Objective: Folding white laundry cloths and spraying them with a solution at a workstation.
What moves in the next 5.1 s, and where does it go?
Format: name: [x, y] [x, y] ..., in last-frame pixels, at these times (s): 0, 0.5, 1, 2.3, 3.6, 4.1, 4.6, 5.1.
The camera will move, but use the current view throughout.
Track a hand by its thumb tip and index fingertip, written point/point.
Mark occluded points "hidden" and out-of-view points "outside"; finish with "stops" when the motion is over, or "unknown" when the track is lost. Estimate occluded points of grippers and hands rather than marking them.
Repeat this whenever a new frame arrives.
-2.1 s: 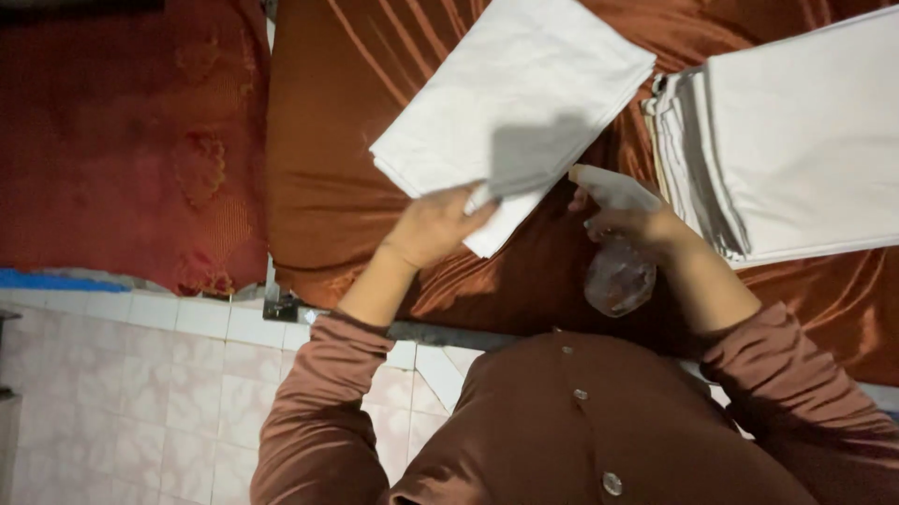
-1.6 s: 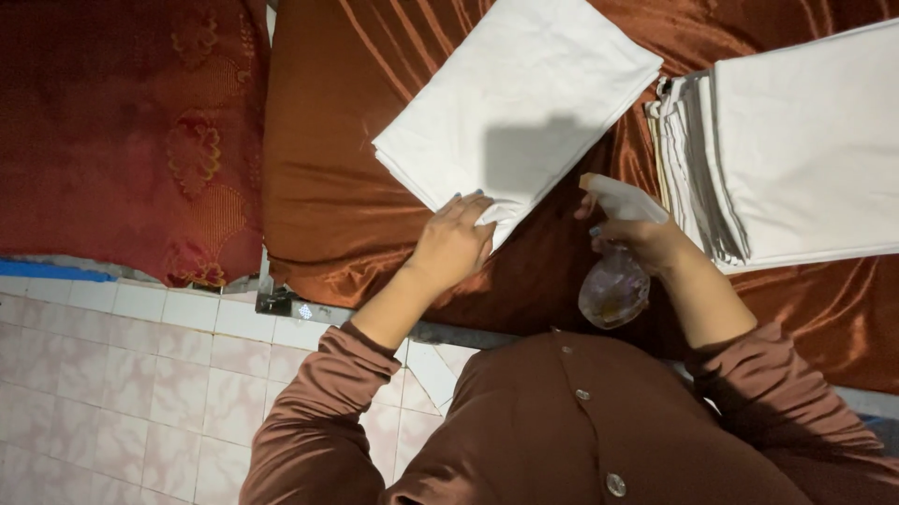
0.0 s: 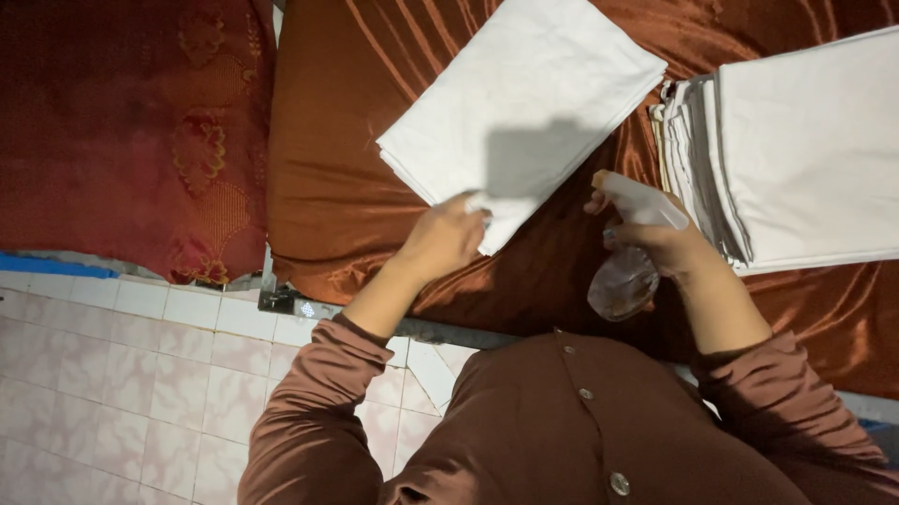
clear spray bottle: [627, 260] [607, 240] [610, 210] [595, 265] [617, 239] [623, 239] [570, 230] [535, 251]
thick bunch of folded white cloths: [520, 115] [499, 73] [493, 81] [518, 46] [515, 80] [520, 106] [514, 72] [494, 64]
left hand: [481, 223]/[483, 213] [396, 98]/[403, 102] [397, 126]/[406, 126] [428, 110]/[426, 95] [439, 132]/[448, 113] [496, 242]/[487, 222] [426, 113]/[424, 113] [417, 77]/[415, 77]
right hand: [614, 239]/[594, 182] [598, 211]/[575, 165] [604, 166]/[595, 145] [568, 253]/[559, 219] [591, 214]/[594, 168] [589, 216]/[602, 183] [499, 213]/[498, 210] [488, 247]/[478, 218]

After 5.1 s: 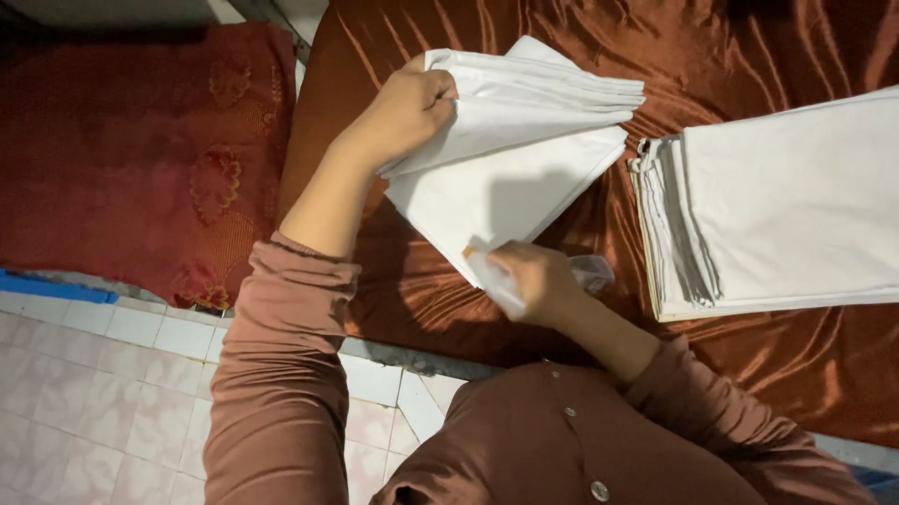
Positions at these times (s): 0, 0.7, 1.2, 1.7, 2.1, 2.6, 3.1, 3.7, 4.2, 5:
clear spray bottle: [545, 276] [606, 264] [622, 264] [582, 274] [579, 270] [619, 252] [628, 268] [621, 277] [628, 257] [619, 275]
thick bunch of folded white cloths: [523, 98] [527, 118] [543, 141] [542, 115] [526, 107] [522, 125] [531, 146] [526, 114] [520, 115] [524, 138]
left hand: [450, 103]/[448, 103] [460, 134]/[459, 132] [485, 262]/[484, 255] [470, 170]/[470, 157] [463, 118]/[462, 103] [492, 189]/[491, 166] [480, 248]/[475, 248] [455, 138]/[460, 122] [454, 140]/[457, 126] [479, 251]/[486, 238]
right hand: [500, 269]/[492, 240] [593, 222]/[590, 182] [606, 230]/[598, 182] [520, 253]/[536, 264] [537, 237]/[555, 222] [600, 231]/[609, 204] [604, 244]/[604, 207] [528, 265]/[538, 262] [544, 222]/[554, 226] [577, 262]/[569, 220]

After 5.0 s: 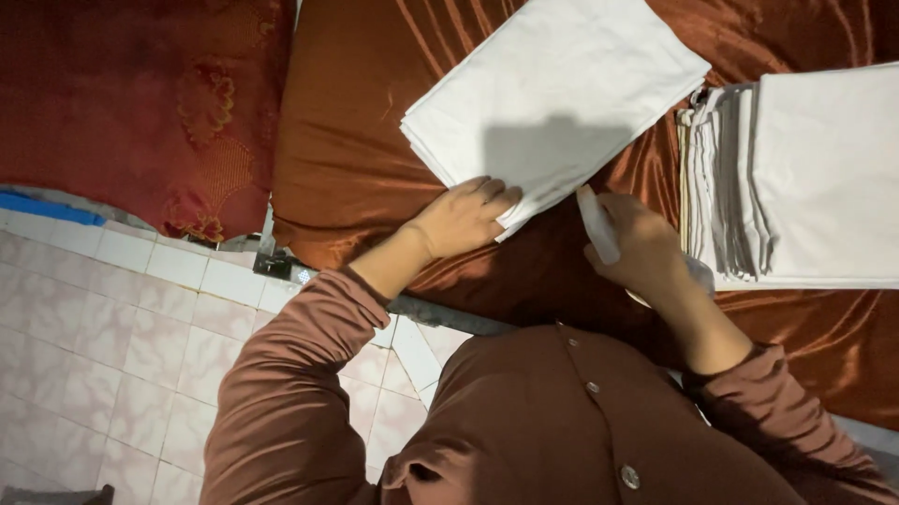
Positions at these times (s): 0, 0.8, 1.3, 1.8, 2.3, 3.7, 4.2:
clear spray bottle: [643, 258] [578, 240] [567, 252] [574, 245] [614, 243] [625, 189] [625, 189]
thick bunch of folded white cloths: [551, 105] [555, 63] [560, 55] [565, 54] [553, 83] [836, 159] [787, 168]
left hand: [490, 223]/[498, 210] [472, 86]/[480, 67] [479, 77]/[484, 60] [491, 75]/[497, 55] [475, 159]/[482, 144] [732, 281]/[732, 272] [819, 246]/[847, 144]
right hand: [592, 241]/[590, 197] [537, 245]/[520, 184] [542, 222]/[537, 204] [575, 207]/[564, 176] [647, 169]/[600, 184] outside outside

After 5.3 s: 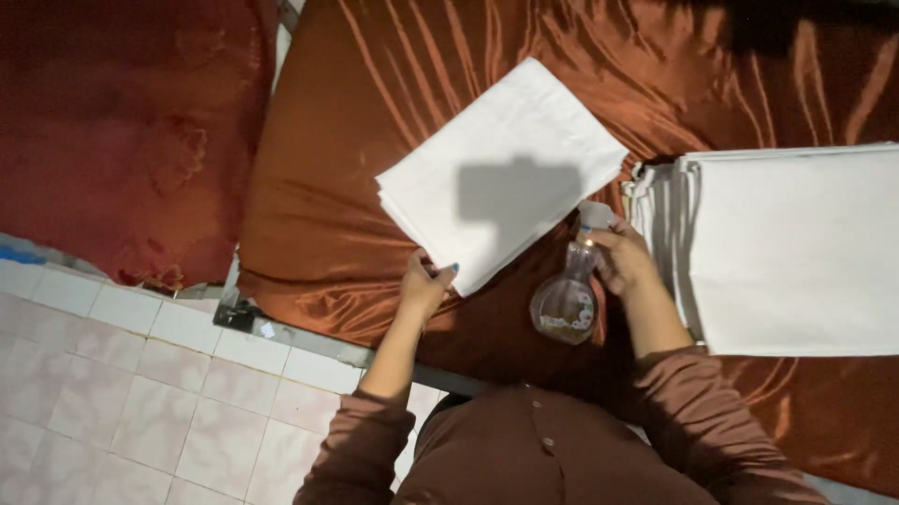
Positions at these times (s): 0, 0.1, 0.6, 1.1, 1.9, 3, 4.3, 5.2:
clear spray bottle: [573, 281] [580, 294] [562, 353] [574, 280] [560, 311] [651, 351] [603, 375] [654, 291]
thin bunch of folded white cloths: [499, 175] [499, 175] [499, 175] [496, 182] [493, 183] [555, 192] [529, 202] [547, 192]
left hand: [452, 270]/[436, 257] [446, 279]/[438, 263] [452, 281]/[454, 262] [403, 193]/[395, 195] [452, 251]/[424, 228] [481, 242]/[499, 237] [447, 200]/[426, 192] [553, 273]/[557, 243]
right hand: [591, 235]/[597, 216] [590, 248]/[593, 215] [534, 330]/[510, 297] [571, 250]/[557, 207] [553, 278]/[549, 228] [628, 314]/[633, 276] [581, 329]/[566, 289] [638, 251]/[623, 196]

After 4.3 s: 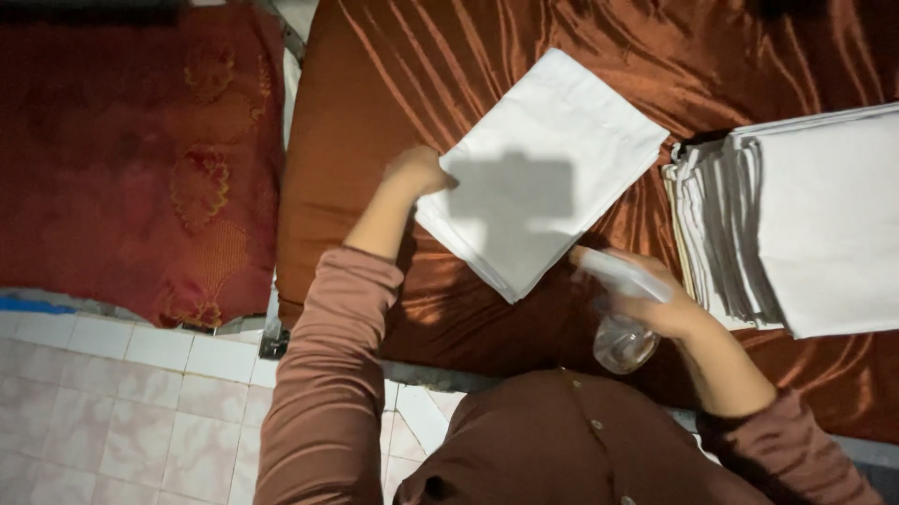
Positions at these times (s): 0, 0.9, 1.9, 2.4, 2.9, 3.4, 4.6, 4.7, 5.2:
clear spray bottle: [624, 316] [646, 207] [613, 234] [635, 235] [623, 259] [605, 253] [605, 253] [605, 253] [589, 272]
thin bunch of folded white cloths: [538, 171] [562, 163] [577, 197] [565, 168] [559, 165] [528, 179] [850, 221] stops
thin bunch of folded white cloths: hidden [478, 178] [478, 178] [478, 178] [478, 178] [478, 178] [478, 178] [494, 169] [515, 180]
left hand: [459, 184]/[439, 179] [571, 244]/[572, 214] [591, 285]/[587, 273] [543, 256]/[542, 243] [529, 257]/[529, 232] [507, 172]/[522, 133] [569, 224]/[553, 189] [523, 245]/[512, 212] [484, 275]/[487, 251]
right hand: [604, 294]/[585, 258] [653, 206]/[632, 156] [621, 207]/[603, 189] [656, 210]/[640, 175] [627, 208]/[620, 187] [609, 173]/[674, 123] outside [834, 286]/[798, 288] [613, 226]/[611, 221]

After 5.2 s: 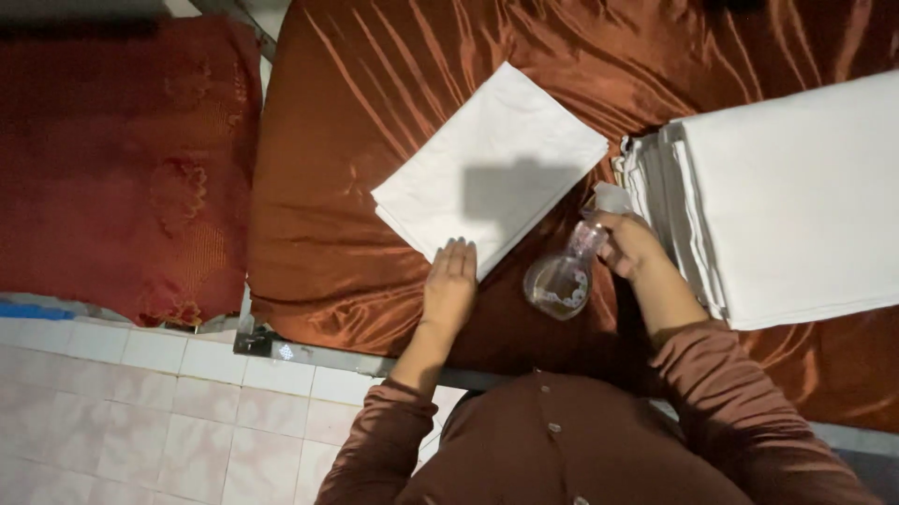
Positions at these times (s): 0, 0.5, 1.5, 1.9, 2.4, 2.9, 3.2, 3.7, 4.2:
clear spray bottle: [569, 264] [589, 262] [599, 295] [608, 292] [627, 293] [573, 301] [610, 275] [634, 280] [613, 291]
thin bunch of folded white cloths: [487, 168] [487, 168] [490, 158] [504, 175] [500, 176] [510, 146] [511, 146] [502, 174] [493, 143]
left hand: [465, 269]/[467, 244] [477, 275]/[482, 257] [469, 151]/[476, 136] [483, 286]/[492, 266] [471, 256]/[477, 243] [451, 109]/[458, 89] [467, 114]/[474, 91] [479, 292]/[491, 263] [443, 209]/[454, 186]
right hand: [593, 213]/[590, 208] [589, 220]/[577, 188] [608, 251]/[586, 206] [612, 264]/[605, 216] [625, 258]/[619, 209] [543, 270]/[527, 230] [579, 247]/[584, 207] [608, 248]/[617, 199] [591, 253]/[569, 206]

